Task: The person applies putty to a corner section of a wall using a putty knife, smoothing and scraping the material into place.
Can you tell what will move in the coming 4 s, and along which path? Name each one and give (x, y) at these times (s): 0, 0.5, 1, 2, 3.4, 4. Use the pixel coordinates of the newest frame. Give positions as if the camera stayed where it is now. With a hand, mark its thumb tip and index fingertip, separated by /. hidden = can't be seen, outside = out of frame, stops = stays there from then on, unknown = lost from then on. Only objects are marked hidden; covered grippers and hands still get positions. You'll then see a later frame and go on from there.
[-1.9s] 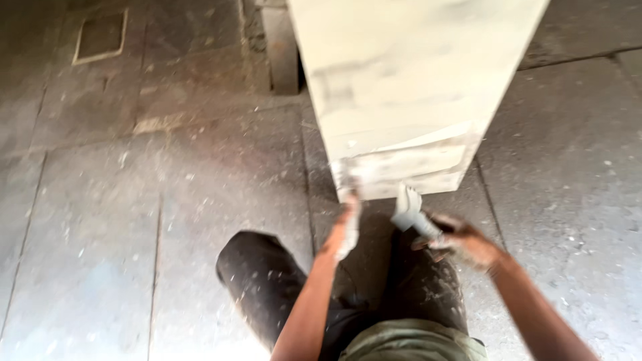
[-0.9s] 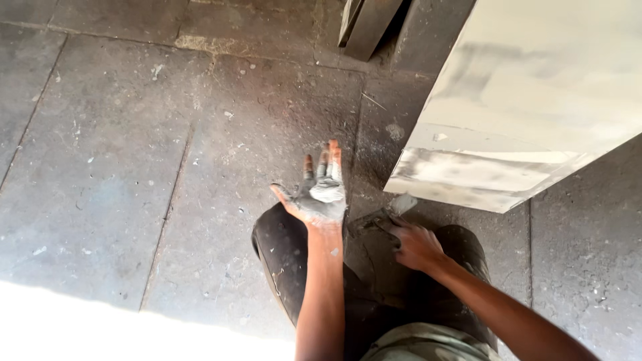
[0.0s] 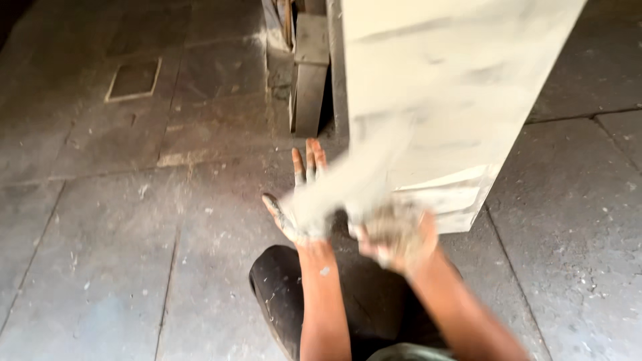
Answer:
metal putty knife: (356, 186) (379, 252) (495, 133) (347, 93) (548, 61) (303, 107)
left hand: (260, 195)/(297, 150) (365, 195)/(380, 205) (306, 163)/(320, 172) (200, 212)/(228, 193) (180, 190)/(223, 148) (155, 206)/(200, 159)
right hand: (399, 177)/(389, 170) (395, 264)/(378, 255) (495, 143)/(490, 130) (303, 102)/(357, 92) (515, 88)/(535, 65) (297, 134)/(310, 115)

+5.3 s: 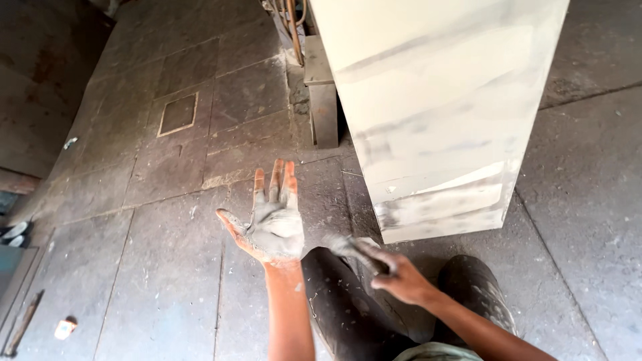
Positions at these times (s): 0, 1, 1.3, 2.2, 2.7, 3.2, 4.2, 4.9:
metal putty knife: (357, 252) (438, 66) (296, 126) (388, 270) (509, 95) (374, 149) (455, 215) (414, 132)
left hand: (220, 217)/(266, 174) (226, 260)/(265, 233) (215, 278)/(254, 246) (290, 217)/(327, 210) (258, 242)/(289, 225) (233, 284)/(260, 259) (256, 202)/(293, 170) (227, 272)/(262, 241)
right hand: (368, 280)/(358, 235) (420, 97)/(426, 83) (293, 154)/(297, 148) (406, 293)/(391, 269) (472, 127)/(510, 107) (341, 169)/(385, 150) (448, 214)/(446, 192) (400, 161)/(418, 139)

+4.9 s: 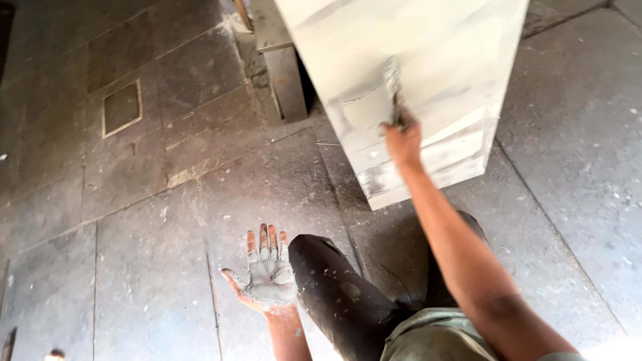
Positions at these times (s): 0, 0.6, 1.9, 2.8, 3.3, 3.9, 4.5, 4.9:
metal putty knife: (394, 92) (325, 236) (328, 132) (405, 217) (489, 173) (482, 107) (371, 155) (317, 186)
left hand: (222, 271)/(253, 231) (273, 227)/(298, 233) (248, 247)/(280, 202) (374, 203)/(379, 198) (341, 184)/(357, 176) (310, 192)/(330, 180) (275, 212)/(296, 190) (271, 224)/(273, 212)
right hand: (383, 126)/(399, 100) (352, 256)/(331, 233) (360, 160)/(336, 121) (427, 234)/(402, 221) (510, 188)/(489, 173) (455, 136)/(488, 108) (345, 169)/(380, 156) (318, 206)/(323, 177)

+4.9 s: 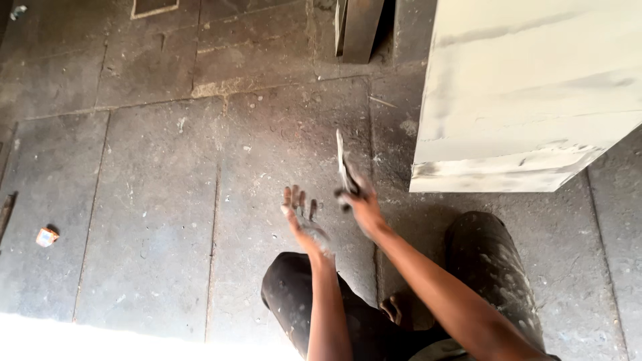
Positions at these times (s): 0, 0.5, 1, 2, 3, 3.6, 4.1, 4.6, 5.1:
metal putty knife: (345, 170) (384, 235) (401, 132) (527, 225) (377, 250) (434, 31) (390, 191) (458, 247) (544, 224)
left hand: (286, 210)/(288, 189) (324, 206)/(332, 166) (304, 188)/(330, 162) (416, 209)/(413, 197) (265, 249)/(290, 189) (238, 220)/(259, 181) (329, 187)/(305, 181) (433, 209)/(430, 209) (362, 183)/(356, 188)
right hand: (341, 194)/(354, 160) (394, 269)/(384, 228) (430, 159)/(404, 142) (552, 261)/(537, 216) (394, 281)/(377, 239) (386, 194)/(380, 163) (404, 229)/(393, 193) (475, 280)/(456, 246) (554, 247)/(524, 238)

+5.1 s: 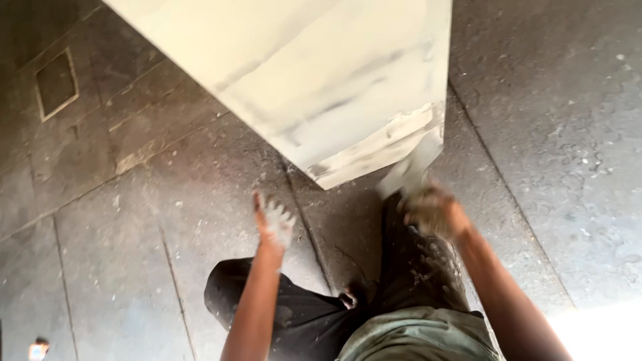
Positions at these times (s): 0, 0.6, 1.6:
metal putty knife: (412, 175) (390, 124) (244, 209)
left hand: (254, 196)/(267, 196) (216, 201)/(238, 186) (192, 225)/(187, 195)
right hand: (420, 194)/(405, 192) (373, 149)/(398, 123) (266, 240)/(252, 205)

